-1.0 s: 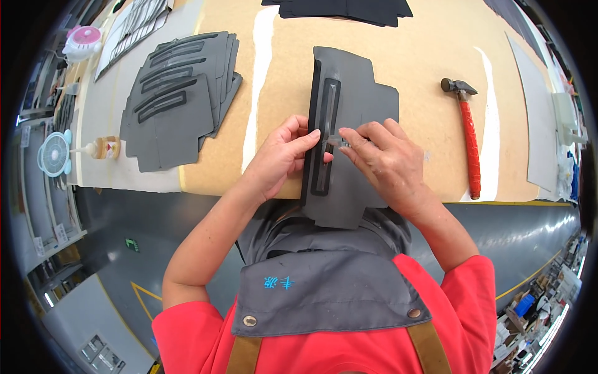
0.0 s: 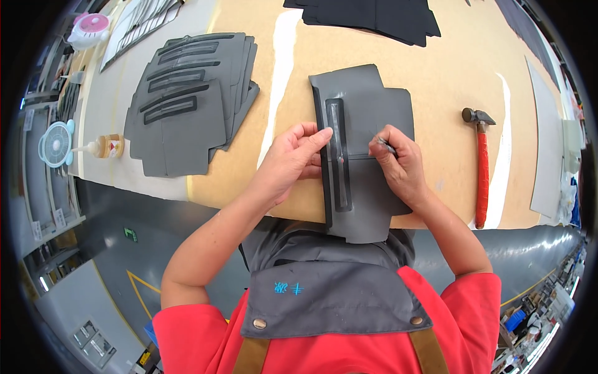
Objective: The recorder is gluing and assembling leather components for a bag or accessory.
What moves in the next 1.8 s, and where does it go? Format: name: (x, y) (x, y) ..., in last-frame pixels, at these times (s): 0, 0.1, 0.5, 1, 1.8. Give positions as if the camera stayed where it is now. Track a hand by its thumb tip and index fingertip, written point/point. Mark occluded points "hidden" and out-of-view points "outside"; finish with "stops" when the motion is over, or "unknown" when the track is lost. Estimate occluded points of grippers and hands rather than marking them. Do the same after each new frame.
gray leather panel with black-edged slot: (361, 153) (360, 152) (370, 155) (365, 146) (371, 141)
small metal thread snips: (387, 147) (385, 151) (394, 142) (386, 140) (359, 153)
left hand: (328, 132)/(328, 133) (332, 122)/(332, 126) (326, 139)/(330, 140) (324, 138)/(334, 138) (334, 147)/(342, 145)
right hand: (369, 141)/(376, 148) (366, 146)/(376, 151) (376, 143)/(384, 147) (389, 151)/(375, 135) (370, 156)/(365, 162)

